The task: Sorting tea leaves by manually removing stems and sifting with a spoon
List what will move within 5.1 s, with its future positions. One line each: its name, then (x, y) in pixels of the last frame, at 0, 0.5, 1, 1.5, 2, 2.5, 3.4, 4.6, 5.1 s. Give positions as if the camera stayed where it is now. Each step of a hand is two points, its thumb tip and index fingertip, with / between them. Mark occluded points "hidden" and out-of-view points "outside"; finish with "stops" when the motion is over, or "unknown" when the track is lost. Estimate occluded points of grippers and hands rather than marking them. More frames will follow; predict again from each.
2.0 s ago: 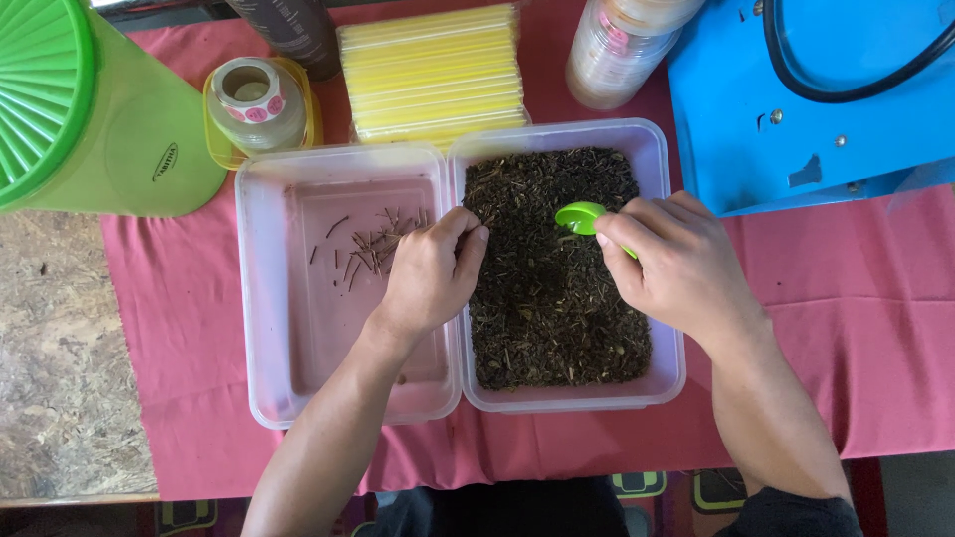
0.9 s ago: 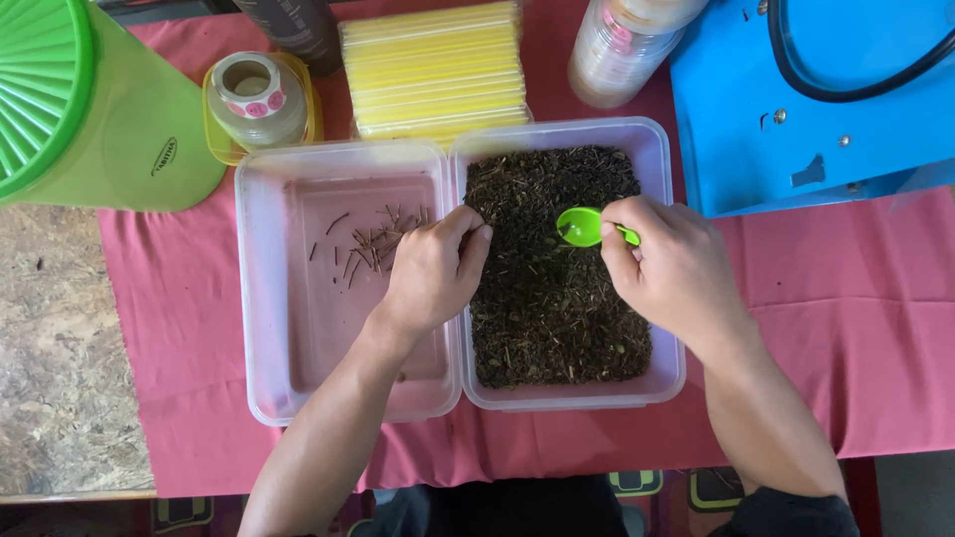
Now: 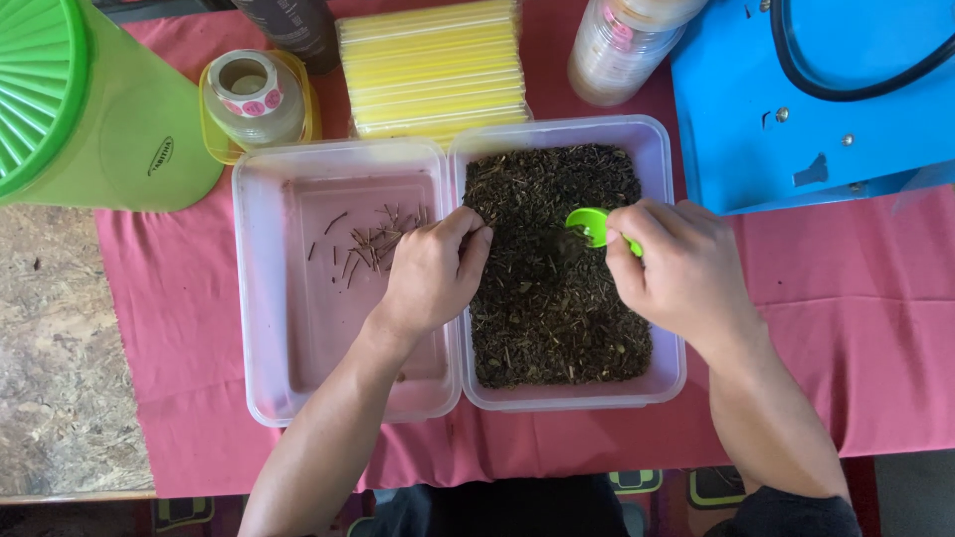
green plastic spoon: (597, 228) (569, 255) (547, 265) (577, 237) (578, 235) (578, 237) stops
left hand: (484, 235)/(477, 241) (485, 236)/(478, 244) (486, 235)/(477, 244) (488, 239)/(489, 245) (515, 247)/(514, 246) (515, 249)/(519, 249) (522, 254)/(522, 255) (520, 246)/(524, 245) (513, 244)/(524, 245)
right hand: (617, 228)/(613, 236) (586, 250)/(600, 278) (562, 257)/(566, 280) (597, 226)/(589, 231) (602, 216)/(593, 220) (600, 219)/(589, 224) (598, 221)/(586, 226) (591, 223)/(583, 229) (589, 224)/(581, 230)

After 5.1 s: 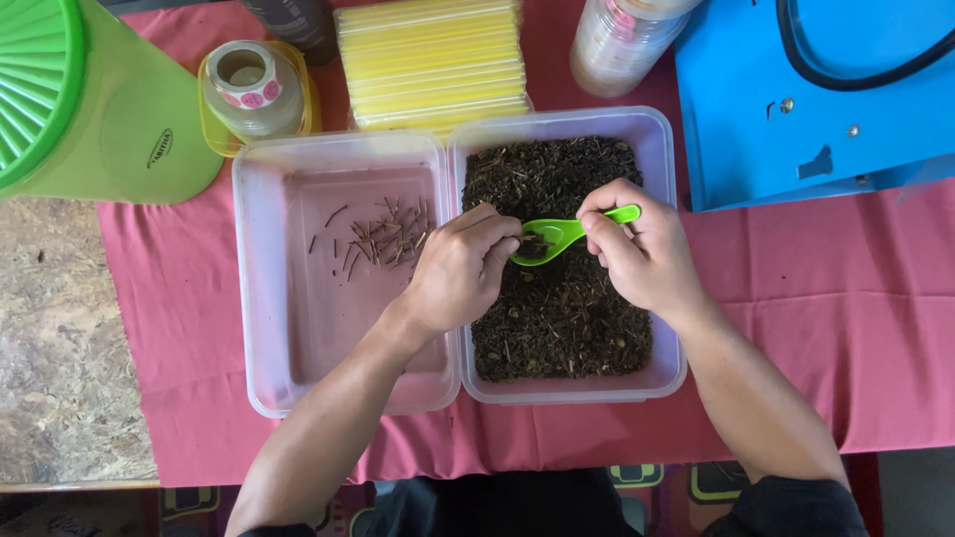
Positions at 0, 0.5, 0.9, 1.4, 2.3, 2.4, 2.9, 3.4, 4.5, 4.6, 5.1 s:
green plastic spoon: (571, 233) (566, 230) (562, 229) (566, 227) (561, 230) (561, 230) (565, 230) (569, 217) (539, 248) (525, 260) (532, 217)
pinch of brown tea stems: hidden (469, 212) (321, 225) (318, 240) (314, 267) stops
left hand: (512, 237)/(522, 238) (455, 210)/(474, 212) (311, 237)/(318, 236) (396, 233)/(395, 225) (525, 239)/(525, 238) (525, 242)/(524, 241) (524, 240)/(530, 238) (486, 193)/(489, 186) (460, 220)/(469, 215) stops
right hand: (589, 217)/(580, 223) (585, 216)/(578, 220) (583, 214)/(579, 215) (587, 216)/(582, 215) (575, 225)/(564, 225) (574, 224)/(566, 224) (580, 218)/(574, 219) (589, 225)/(578, 233) (555, 261)/(547, 263) (541, 269)/(531, 271) (557, 249)/(528, 231)

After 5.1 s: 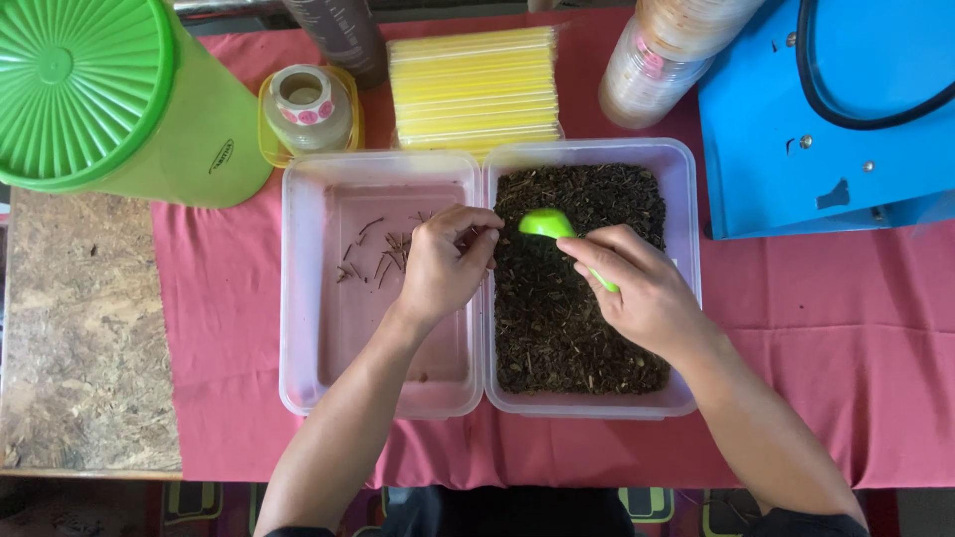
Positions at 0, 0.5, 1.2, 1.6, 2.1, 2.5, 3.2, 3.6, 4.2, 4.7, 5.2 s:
green plastic spoon: (561, 233) (588, 235) (602, 253) (589, 247) (552, 259) (586, 238) (579, 246) (581, 262) (581, 279) stops
right hand: (583, 263)/(557, 245) (611, 263)/(589, 244) (635, 285)/(606, 263) (612, 252)/(596, 244) (572, 260)/(555, 262) (605, 244)/(594, 248) (604, 259)/(586, 255) (608, 272)/(599, 280) (598, 266)/(596, 283) (608, 264)/(607, 277) (600, 252)/(593, 261)

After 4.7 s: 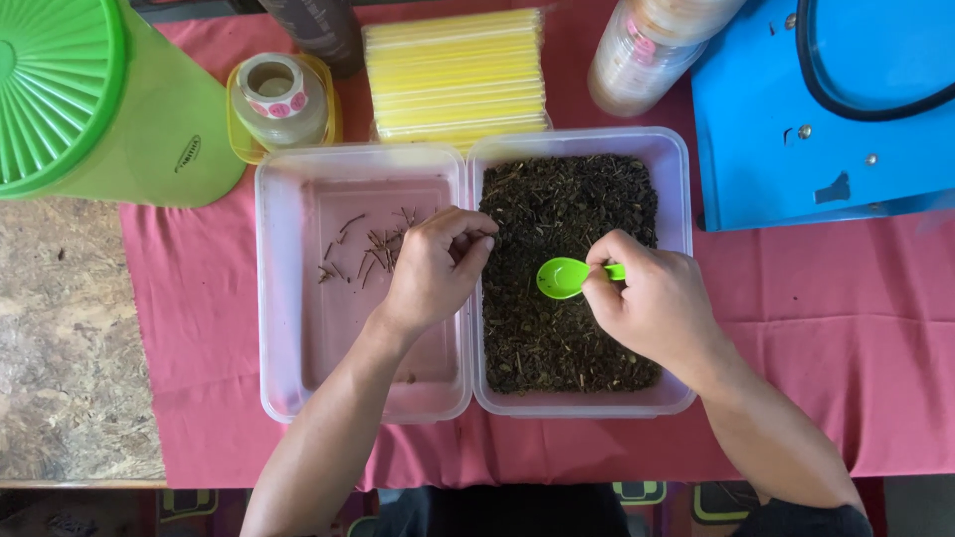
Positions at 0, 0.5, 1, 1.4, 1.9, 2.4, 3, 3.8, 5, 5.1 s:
green plastic spoon: (577, 276) (573, 273) (583, 265) (579, 268) (574, 273) (576, 274) (574, 258) (574, 256) (603, 250) (628, 243)
left hand: (485, 239)/(494, 227) (486, 240)/(494, 228) (508, 254)/(513, 246) (521, 263)/(511, 260) (531, 273)/(507, 269) (528, 283)/(507, 280) (507, 252)/(504, 263) (333, 254)/(335, 243) (496, 249)/(496, 245) (498, 250)/(496, 244)
right hand: (600, 264)/(599, 277) (592, 251)/(585, 261) (607, 250)/(596, 253) (598, 250)/(588, 253) (590, 255)/(578, 258) (591, 256)/(580, 259) (593, 259)/(588, 267) (596, 262)/(590, 263) (624, 245)/(617, 256) (651, 237)/(647, 247)

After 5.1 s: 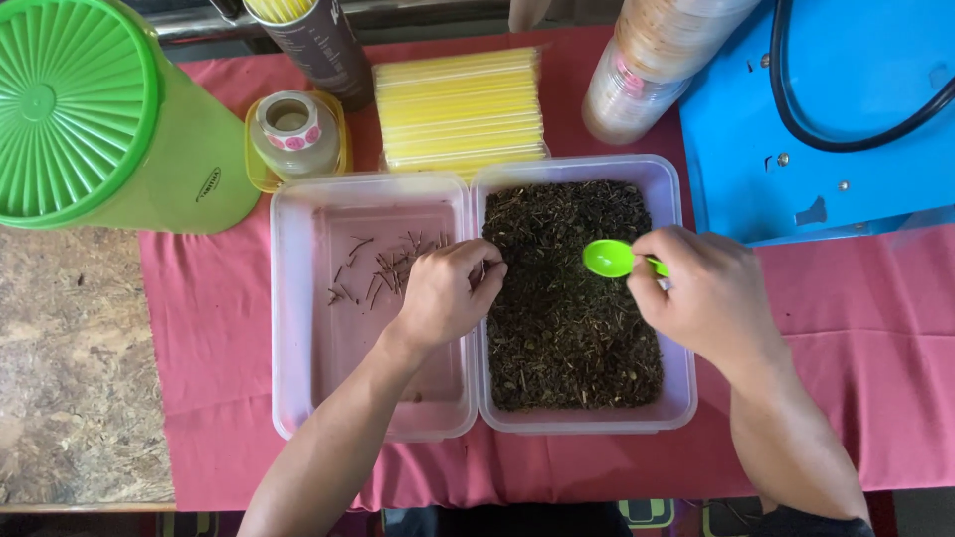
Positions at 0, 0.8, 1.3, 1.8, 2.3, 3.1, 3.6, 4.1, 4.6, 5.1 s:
green plastic spoon: (622, 260) (553, 273) (527, 302) (515, 291) (522, 288) (564, 291) (550, 291) (558, 298) (582, 263) (566, 269)
left hand: (499, 268)/(497, 263) (494, 261)/(499, 260) (487, 253)/(494, 254) (490, 254)/(494, 260) (490, 259)/(495, 260) (492, 262)/(497, 259) (494, 261)/(497, 261) (493, 262)/(497, 261) (499, 266)/(502, 262) (501, 290)/(499, 269)
right hand: (643, 254)/(640, 263) (579, 301)/(555, 279) (575, 318)/(538, 312) (556, 307)/(521, 302) (573, 311)/(536, 294) (597, 283)/(572, 283) (571, 311)/(557, 298) (584, 295)/(565, 292) (617, 258)/(596, 259) (600, 267)/(579, 266)

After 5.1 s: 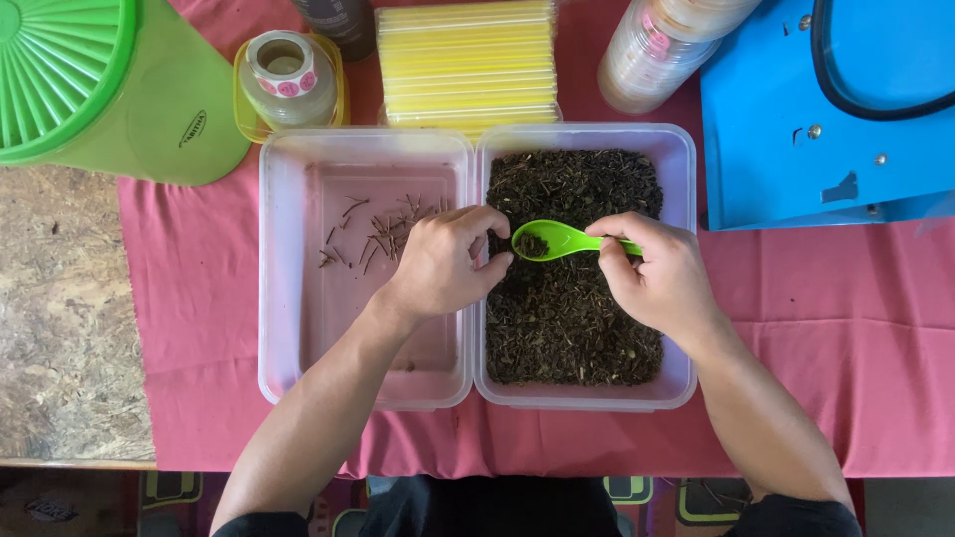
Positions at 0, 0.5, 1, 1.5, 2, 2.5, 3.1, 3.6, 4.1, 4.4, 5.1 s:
green plastic spoon: (575, 240) (578, 242) (577, 243) (579, 244) (576, 245) (573, 242) (582, 229) (571, 229) (543, 254) (539, 260) (565, 252)
left hand: (505, 259)/(504, 237) (511, 254)/(516, 242) (512, 250)/(517, 246) (515, 251)/(521, 244) (514, 256)/(522, 246) (514, 257)/(525, 233) (511, 257)/(514, 234) (492, 222)/(511, 198) (485, 228)/(496, 206) (485, 228)/(497, 208) (497, 229)/(509, 225)
right hand: (611, 239)/(589, 237) (612, 235)/(588, 233) (610, 239)/(585, 235) (611, 241)/(586, 237) (611, 242)/(586, 241) (610, 239)/(581, 236) (616, 234)/(600, 233) (620, 257)/(590, 255) (583, 258)/(560, 263) (578, 264)/(559, 271) (604, 251)/(580, 254)

